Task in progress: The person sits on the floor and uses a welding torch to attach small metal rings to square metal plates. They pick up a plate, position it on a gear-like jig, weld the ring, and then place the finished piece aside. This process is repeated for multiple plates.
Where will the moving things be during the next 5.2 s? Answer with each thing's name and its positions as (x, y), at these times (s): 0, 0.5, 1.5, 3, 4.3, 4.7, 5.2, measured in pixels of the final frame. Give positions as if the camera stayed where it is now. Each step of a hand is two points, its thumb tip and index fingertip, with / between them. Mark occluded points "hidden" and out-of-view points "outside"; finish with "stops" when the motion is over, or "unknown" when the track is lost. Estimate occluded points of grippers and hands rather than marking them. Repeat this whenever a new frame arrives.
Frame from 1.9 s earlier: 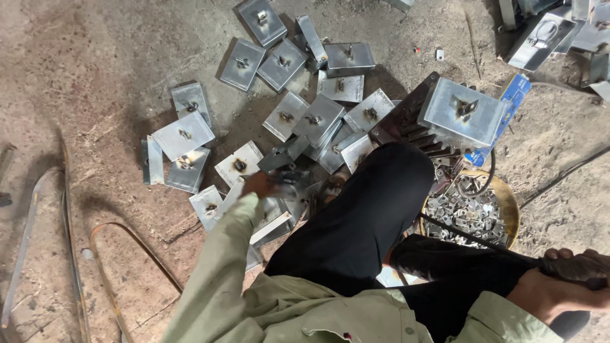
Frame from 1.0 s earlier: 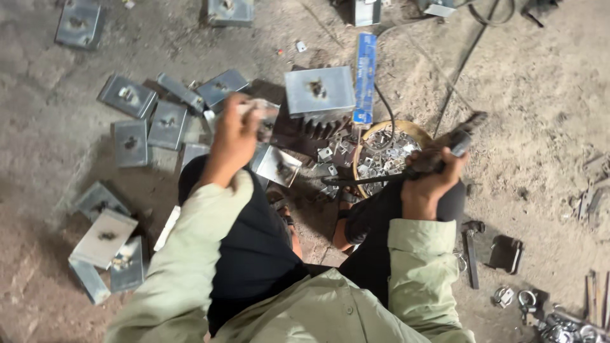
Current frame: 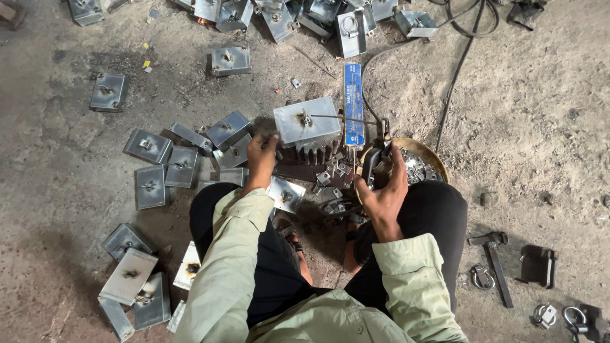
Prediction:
welding electrode holder: (380, 160) (394, 155) (354, 183) (347, 184) (352, 184) (338, 192) (404, 167)
small metal tab: (273, 139) (278, 141) (286, 139) (286, 138) hidden hidden (292, 134)
left hand: (277, 137)/(275, 136) (281, 142)/(280, 148) (281, 143)/(282, 146) stops
right hand: (359, 177)/(395, 145) (369, 166)/(408, 143) (338, 203)/(371, 176) (334, 202)/(366, 172) (332, 202)/(361, 172) (322, 204)/(344, 169) (386, 180)/(398, 161)

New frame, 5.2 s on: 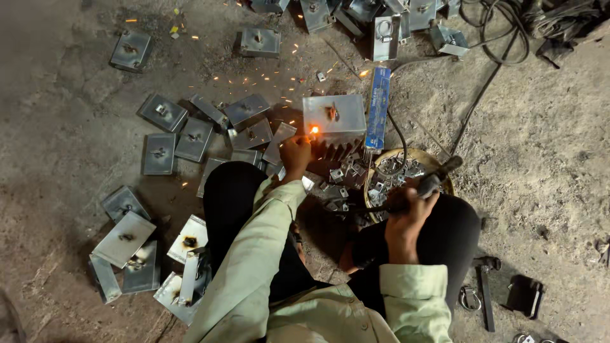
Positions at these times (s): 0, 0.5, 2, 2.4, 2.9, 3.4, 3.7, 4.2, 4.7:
welding electrode holder: (429, 184) (389, 194) (377, 215) (375, 221) (373, 220) (380, 212) (378, 209) (444, 207) (474, 209)
square metal box plate: (334, 115) (334, 115) (322, 118) (325, 120) (327, 121) (330, 126) (330, 126) (330, 125) (332, 142)
small metal tab: (314, 132) (316, 138) (346, 134) (349, 136) hidden hidden hidden (354, 142) (354, 121)
left hand: (304, 137)/(304, 140) (293, 113)/(290, 113) (316, 145)/(315, 138) (318, 149)/(318, 142) (321, 152)/(324, 148) (324, 154)/(323, 149) (324, 151)/(327, 149) (324, 152)/(325, 148) (353, 163)/(348, 165)
right hand: (410, 194)/(423, 178) (403, 193)/(387, 186) (362, 223)/(397, 200) (362, 233)/(396, 212) (359, 232)/(388, 207) (367, 222)/(393, 188) (364, 220)/(390, 185) (410, 209)/(464, 198) (460, 219)/(498, 204)

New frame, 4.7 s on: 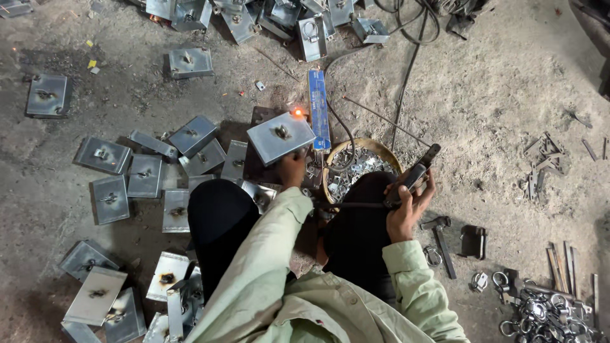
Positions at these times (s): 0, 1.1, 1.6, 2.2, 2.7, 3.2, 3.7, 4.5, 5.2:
welding electrode holder: (413, 177) (405, 175) (389, 171) (350, 169) (339, 195) (329, 200) stops
small metal tab: hidden hidden (264, 164) (262, 147) (271, 148) (271, 148) (272, 148) (274, 148) hidden
left hand: (306, 153)/(301, 155) (281, 172)/(275, 158) (269, 166)/(264, 164) (259, 149)/(255, 147) (273, 151)/(270, 152) (266, 151)/(268, 152) (266, 152)/(265, 151) (269, 154)/(267, 155) (268, 154)/(265, 149)
right hand: (403, 188)/(430, 168) (395, 188)/(421, 166) (372, 183)/(405, 163) (326, 184)/(362, 160) (323, 217)/(355, 188) (318, 217)/(345, 187) (316, 217)/(340, 187) stops

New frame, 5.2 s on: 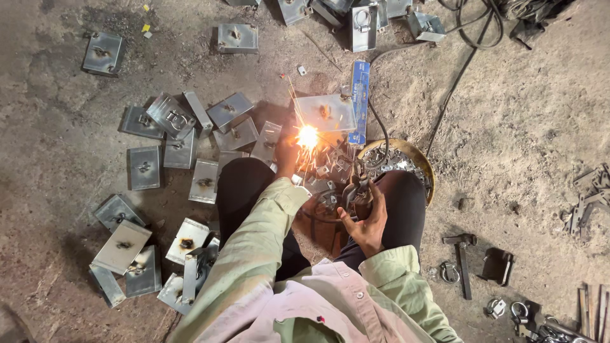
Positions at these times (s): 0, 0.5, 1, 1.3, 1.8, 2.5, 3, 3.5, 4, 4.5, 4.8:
welding electrode holder: (356, 194) (357, 194) (356, 194) (355, 194) (390, 195) (433, 199) (408, 199) (356, 213) (354, 213) (361, 208) (362, 207)
square metal box plate: (325, 113) (325, 113) (325, 113) (325, 113) (325, 113) (318, 135) (306, 121) stops
small metal tab: (345, 97) (345, 97) (345, 97) (345, 97) (345, 97) (300, 111) (288, 94) (282, 93) hidden hidden hidden
small metal tab: hidden hidden hidden (308, 131) (308, 131) (333, 154) (327, 135) (324, 129) hidden hidden hidden
left hand: (299, 140)/(297, 135) (296, 139)/(296, 130) (298, 139)/(297, 137) (301, 137)/(299, 136) (298, 127)/(291, 132) (293, 145)/(301, 149) (290, 131)/(292, 128) stops
right hand: (341, 208)/(371, 182) (342, 207)/(370, 181) (341, 205)/(371, 180) (340, 208)/(369, 183) (367, 210)/(402, 184) (430, 214)/(432, 190) (381, 211)/(420, 189) (341, 227)/(359, 209) (340, 224)/(358, 198) (349, 218)/(377, 195) (349, 218)/(376, 193)

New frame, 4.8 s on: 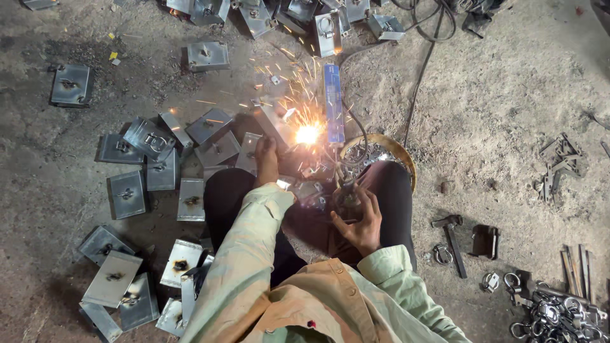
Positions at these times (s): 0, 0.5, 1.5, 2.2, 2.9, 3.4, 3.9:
welding electrode holder: (345, 200) (346, 200) (420, 170) (421, 155) (475, 161) (510, 190) (441, 177)
square metal box plate: (280, 125) (284, 127) (281, 72) hidden hidden hidden hidden
square metal box plate with ring: (150, 139) (150, 139) (150, 139) (150, 139) (150, 139) (179, 129) (286, 104)
left hand: (271, 139)/(273, 136) (272, 139)/(274, 140) (276, 103)/(268, 86) (191, 244)/(187, 240) (189, 154)/(183, 151) (170, 134)/(162, 127) (250, 96)/(244, 91)
right hand: (335, 212)/(356, 184) (334, 210)/(356, 184) (406, 180)/(439, 162) (423, 164)/(430, 147) (475, 159)/(462, 150) (508, 186)/(492, 175) (454, 193)/(437, 176)

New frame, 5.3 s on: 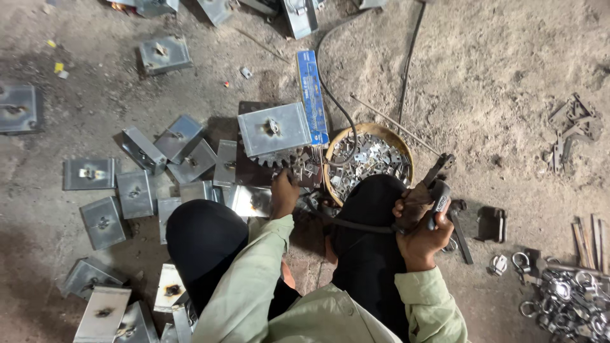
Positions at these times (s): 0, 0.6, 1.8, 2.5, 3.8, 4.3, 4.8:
welding electrode holder: (427, 191) (358, 188) (341, 209) (317, 219) stops
small metal tab: hidden (247, 178) (247, 148) (262, 143) (267, 138) (266, 138) hidden
left hand: (297, 178)/(292, 174) (254, 177)/(254, 174) (249, 154)/(248, 156) (259, 150)/(260, 150) (260, 149)/(262, 150) (261, 149)/(261, 149) (258, 149)/(253, 144)
right hand: (441, 214)/(428, 187) (331, 207)/(374, 178) (315, 233)/(356, 198) (304, 237)/(335, 205) (306, 232)/(336, 201) stops

